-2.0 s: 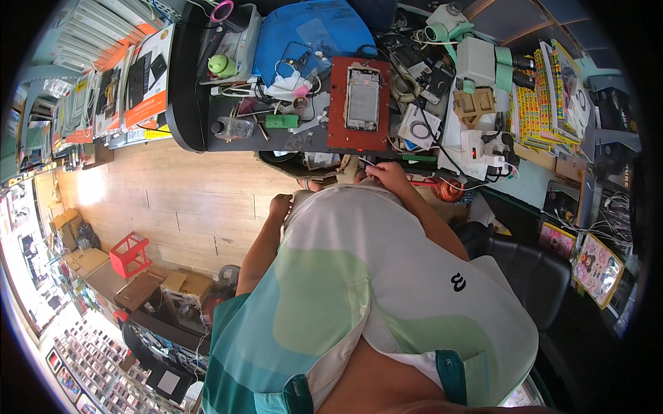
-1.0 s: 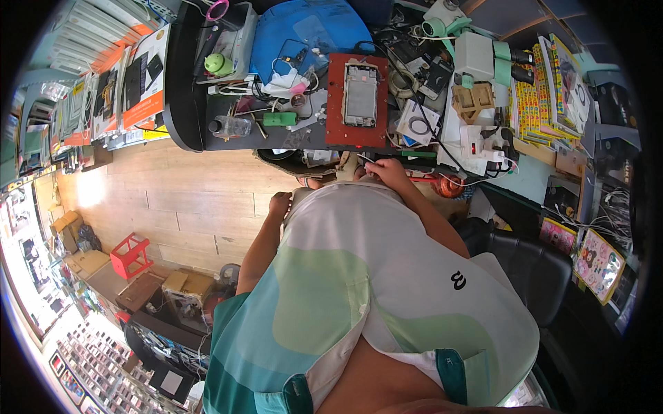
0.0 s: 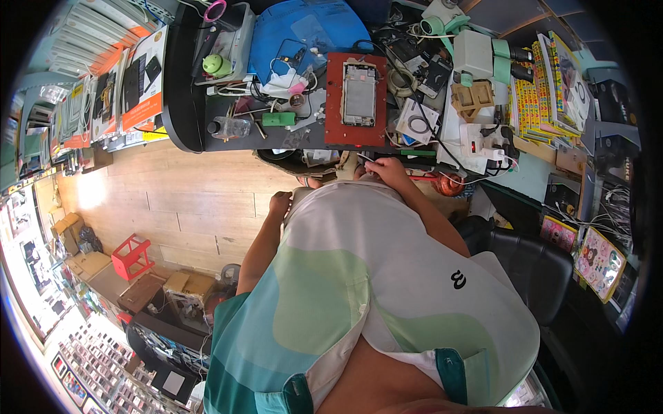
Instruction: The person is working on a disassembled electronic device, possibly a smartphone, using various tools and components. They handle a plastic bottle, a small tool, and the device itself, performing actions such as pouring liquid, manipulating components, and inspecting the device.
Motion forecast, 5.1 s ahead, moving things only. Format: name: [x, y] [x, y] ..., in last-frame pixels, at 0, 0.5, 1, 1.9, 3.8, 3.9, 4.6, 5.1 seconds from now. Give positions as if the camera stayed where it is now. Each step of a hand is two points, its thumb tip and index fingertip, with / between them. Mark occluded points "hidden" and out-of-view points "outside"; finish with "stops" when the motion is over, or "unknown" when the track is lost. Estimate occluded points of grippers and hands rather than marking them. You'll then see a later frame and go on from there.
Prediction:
right hand: [366, 164]/[370, 171] [371, 127]/[389, 133] [368, 119]/[386, 125] [377, 162]/[384, 176] [375, 163]/[379, 174] stops

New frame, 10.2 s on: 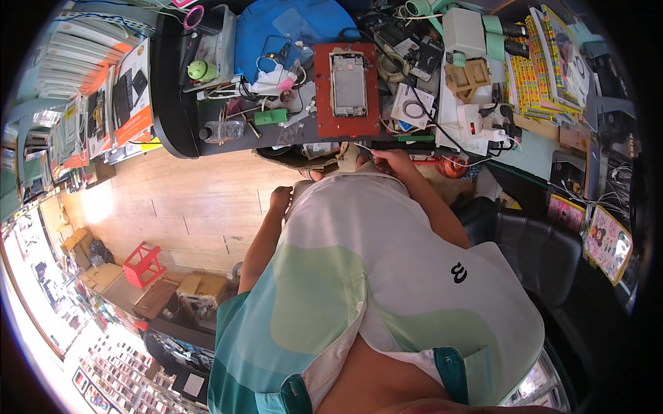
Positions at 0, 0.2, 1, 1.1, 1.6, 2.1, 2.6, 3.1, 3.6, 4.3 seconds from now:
left hand: [291, 187]/[292, 189] [291, 188]/[292, 190] [288, 189]/[289, 190] [288, 187]/[289, 189] [296, 130]/[293, 130] [337, 78]/[323, 69] [335, 50]/[325, 49] [335, 50]/[326, 52] stops
right hand: [373, 150]/[378, 162] [371, 144]/[374, 160] [365, 136]/[361, 159] [366, 136]/[362, 159] [364, 139]/[360, 164] [360, 138]/[351, 166] [361, 149]/[361, 168] [366, 111]/[382, 104] [337, 83]/[370, 63] [338, 79]/[367, 61]

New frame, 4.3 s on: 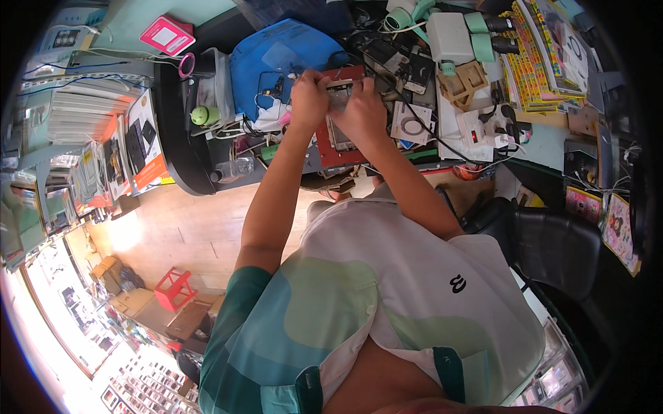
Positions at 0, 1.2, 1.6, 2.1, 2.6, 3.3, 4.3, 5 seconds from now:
smartphone screen assembly: [339, 112] [357, 103] [340, 103] [338, 104] [346, 142] [338, 132] [332, 133] [330, 134]
left hand: [326, 80]/[321, 81] [327, 86]/[316, 73] [357, 134]/[331, 91] [363, 120]/[323, 98] [337, 147]/[332, 141] [350, 154]/[341, 155] [325, 155]/[312, 147] [318, 154]/[314, 146]
right hand: [331, 109]/[356, 86] [363, 107]/[368, 62] [356, 117]/[331, 71] [365, 106]/[364, 90] [363, 106]/[363, 106] [358, 100]/[352, 92] [346, 113]/[336, 108] [347, 112]/[337, 108]

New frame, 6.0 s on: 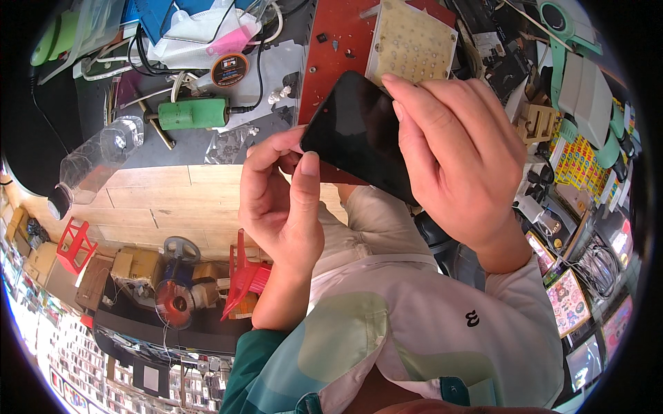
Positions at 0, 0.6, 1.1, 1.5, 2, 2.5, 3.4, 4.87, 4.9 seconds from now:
left hand: [302, 161]/[289, 133] [302, 158]/[288, 132] [310, 162]/[294, 140] [300, 164]/[286, 139] [305, 163]/[287, 141] [306, 164]/[287, 143] [300, 168]/[285, 146] [310, 171]/[290, 150] [309, 170]/[290, 150]
right hand: [413, 103]/[403, 85] [411, 99]/[402, 70] [411, 104]/[423, 96] stops

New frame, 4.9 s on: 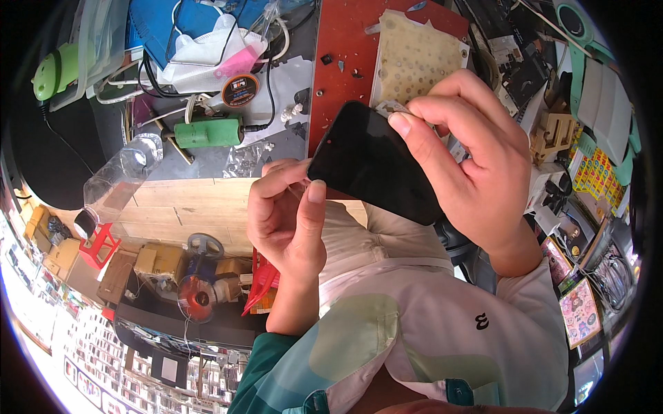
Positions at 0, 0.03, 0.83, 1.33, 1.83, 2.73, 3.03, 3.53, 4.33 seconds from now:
smartphone screen assembly: [373, 161] [373, 161] [373, 156] [374, 156] [374, 156] [390, 155] stops
clear plastic bottle: [122, 178] [122, 178] [122, 178] [122, 178] [122, 178] [122, 178] [117, 179] [320, 288] [356, 276]
black bottle cap: [85, 223] [85, 223] [85, 223] [85, 223] [85, 223] [85, 223] [80, 226] [312, 250] hidden
left hand: [320, 189]/[301, 169] [319, 188]/[300, 169] [316, 186]/[299, 166] [313, 185]/[298, 165] [322, 182]/[303, 165] [137, 171]/[105, 214] [120, 171]/[109, 184] [333, 304]/[304, 265] [376, 258]/[356, 244]
right hand: [409, 123]/[422, 115] [409, 123]/[422, 116] [406, 117]/[421, 112] [407, 117]/[422, 112] [406, 121]/[423, 114] [406, 223]/[434, 192] [366, 268]/[386, 235] [311, 338]/[331, 257] [347, 296]/[352, 245]

